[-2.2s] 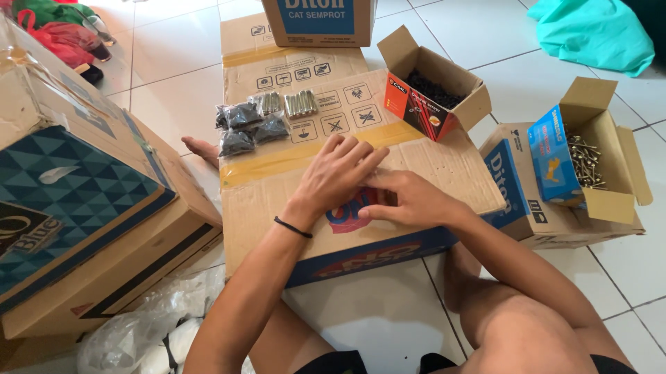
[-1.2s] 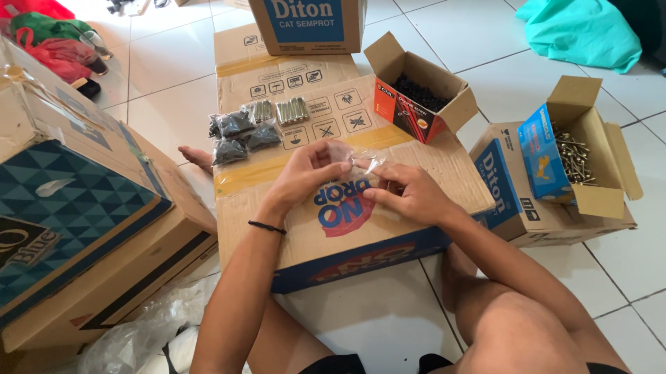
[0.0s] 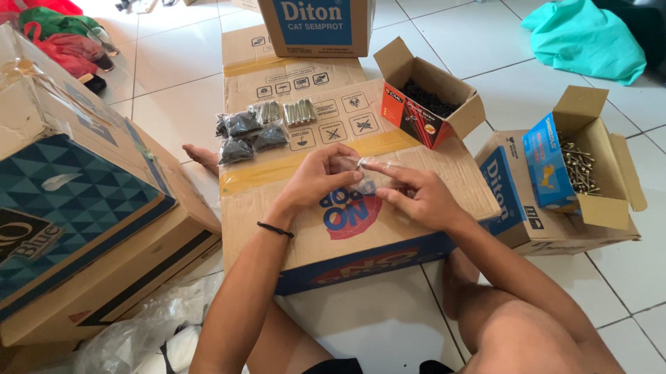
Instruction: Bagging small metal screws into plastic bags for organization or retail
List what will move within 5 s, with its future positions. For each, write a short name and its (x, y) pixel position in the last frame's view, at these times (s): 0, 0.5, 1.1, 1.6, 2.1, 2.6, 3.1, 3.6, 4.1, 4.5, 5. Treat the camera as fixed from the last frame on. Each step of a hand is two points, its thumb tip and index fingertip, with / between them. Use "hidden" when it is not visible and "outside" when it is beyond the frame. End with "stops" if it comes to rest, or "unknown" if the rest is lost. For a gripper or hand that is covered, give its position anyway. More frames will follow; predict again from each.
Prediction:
small clear plastic bag: (366, 168) (372, 178) (376, 170) (376, 165) (377, 161) (377, 158) (375, 162) (371, 160) (374, 160) (379, 162) (380, 163)
left hand: (362, 178)/(362, 157) (362, 181)/(362, 164) (361, 170)/(359, 164) (352, 159)/(352, 151) (352, 165)/(352, 152) (349, 157)/(349, 149) (347, 157)/(349, 149) (346, 167)/(344, 156) (345, 166)/(343, 159) (348, 167)/(347, 160) (348, 166)/(349, 158)
right hand: (378, 191)/(370, 162) (382, 191)/(375, 186) (399, 174)/(388, 174) (404, 163)/(397, 164) (410, 160)/(402, 162) (411, 161)/(401, 163) (407, 160)/(397, 162) (401, 170)/(390, 164) (588, 147)/(583, 146) (564, 175)/(562, 168) (565, 177)/(564, 165)

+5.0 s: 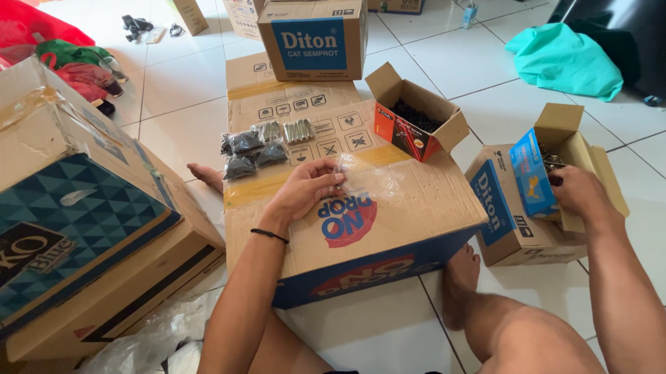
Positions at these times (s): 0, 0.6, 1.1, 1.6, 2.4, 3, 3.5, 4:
small clear plastic bag: (370, 176) (370, 177) (370, 177) (371, 176) (360, 161) (368, 176) (372, 175) (362, 184)
left hand: (341, 179)/(342, 172) (342, 180)/(342, 174) (341, 180)/(340, 174) (343, 179)/(341, 173) (338, 169)/(334, 160) (352, 189)/(344, 178) (312, 197)/(301, 181) outside/(164, 361)
right hand: (548, 187)/(547, 176) (562, 184)/(557, 175) (553, 181)/(558, 186) (567, 170)/(565, 174) (431, 136)/(426, 134) (355, 178)/(350, 175) (364, 173)/(357, 176) (353, 181)/(348, 185)

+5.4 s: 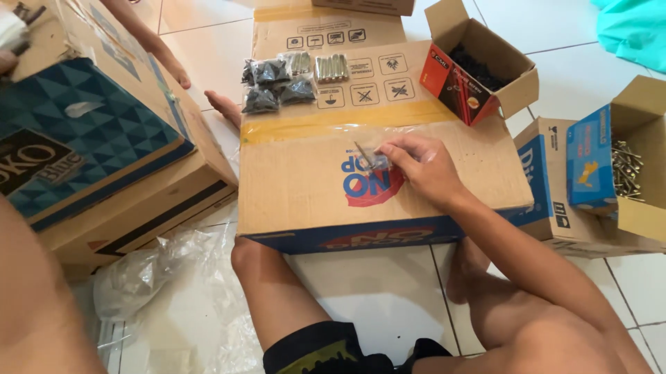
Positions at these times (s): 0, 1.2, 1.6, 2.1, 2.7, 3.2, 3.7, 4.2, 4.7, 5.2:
small clear plastic bag: (390, 151) (389, 107) (390, 106) (399, 113) (399, 124) (398, 131) (399, 128) (396, 141) (394, 148) (389, 150)
white plastic bag bundle with black tie: (12, 29) outside outside hidden hidden hidden hidden hidden hidden hidden
long silver screw: hidden hidden (439, 124) (458, 114) (451, 119) (404, 134) (410, 133) (390, 146) (380, 149) hidden
left hand: (54, 108)/(37, 86) (363, 124)/(364, 117) (363, 123)/(363, 114) (367, 128)/(365, 117) (368, 130)/(367, 121) (371, 137)/(369, 126) (377, 141)/(374, 129) (383, 153)/(377, 139) (380, 163)/(383, 150) (379, 159)/(383, 154)
right hand: (382, 142)/(377, 144) (427, 127)/(434, 113) (450, 119)/(442, 110) (450, 117)/(458, 107) (441, 123)/(475, 108) (435, 128)/(421, 115) (430, 127)/(432, 119) (411, 147)/(406, 133) (409, 154)/(396, 141) (417, 152)/(400, 132)

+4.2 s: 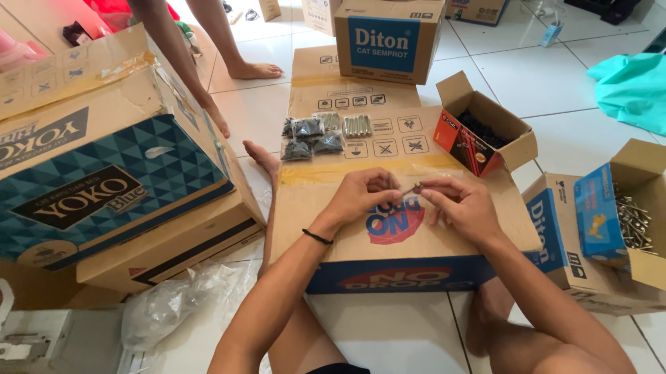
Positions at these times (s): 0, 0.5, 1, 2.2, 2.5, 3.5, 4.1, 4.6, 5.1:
small clear plastic bag: (414, 187) (413, 193) (408, 195) (408, 201) (411, 200) (417, 190) stops
left hand: (402, 197)/(397, 185) (400, 206)/(402, 194) (399, 202)/(402, 198) (395, 204)/(400, 194) (400, 197)/(402, 191) (399, 197)/(397, 176) (393, 190)/(392, 173) (396, 203)/(399, 186) (391, 188)/(394, 181)
right hand: (427, 193)/(423, 180) (426, 198)/(414, 187) (433, 197)/(418, 179) (429, 203)/(418, 187) (432, 197)/(419, 183) (446, 185)/(432, 172) (440, 190)/(426, 173) (441, 187)/(422, 172) (434, 188)/(420, 170)

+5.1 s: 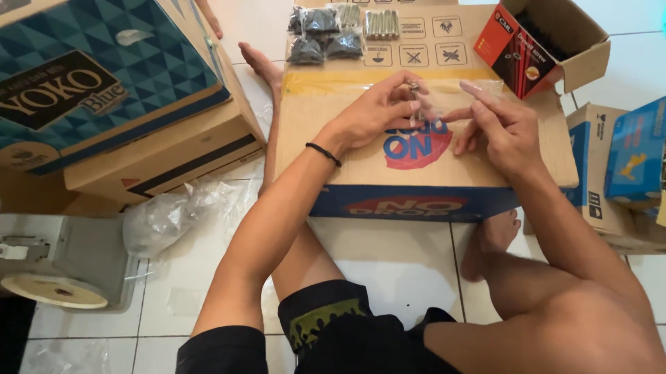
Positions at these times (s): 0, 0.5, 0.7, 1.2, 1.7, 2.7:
small clear plastic bag: (447, 104) (458, 93) (460, 95) (452, 95) (453, 97) (460, 97)
left hand: (420, 102)/(425, 94) (429, 96)/(427, 94) (429, 102)/(428, 93) (431, 96)/(432, 86) (433, 84)/(430, 82) (431, 91)/(434, 86)
right hand: (473, 106)/(459, 82) (481, 104)/(470, 78) (477, 104)/(465, 78) (480, 106)/(466, 80) (482, 106)/(468, 80) outside

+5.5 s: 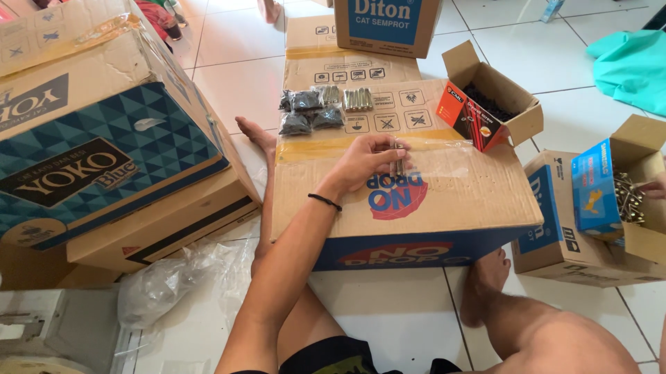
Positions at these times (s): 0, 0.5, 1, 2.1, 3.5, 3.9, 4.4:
small clear plastic bag: (432, 159) (434, 162) (431, 156) (427, 149) (422, 135) (396, 115) (410, 126)
long silver screw: hidden (514, 180) (466, 177) (479, 168) (478, 138) (446, 164) (457, 156)
left hand: (409, 156)/(410, 147) (406, 156)/(409, 153) (407, 152)/(410, 149) (403, 150)/(407, 145) (394, 140)/(399, 129) (372, 123)/(373, 112) (384, 129)/(383, 117)

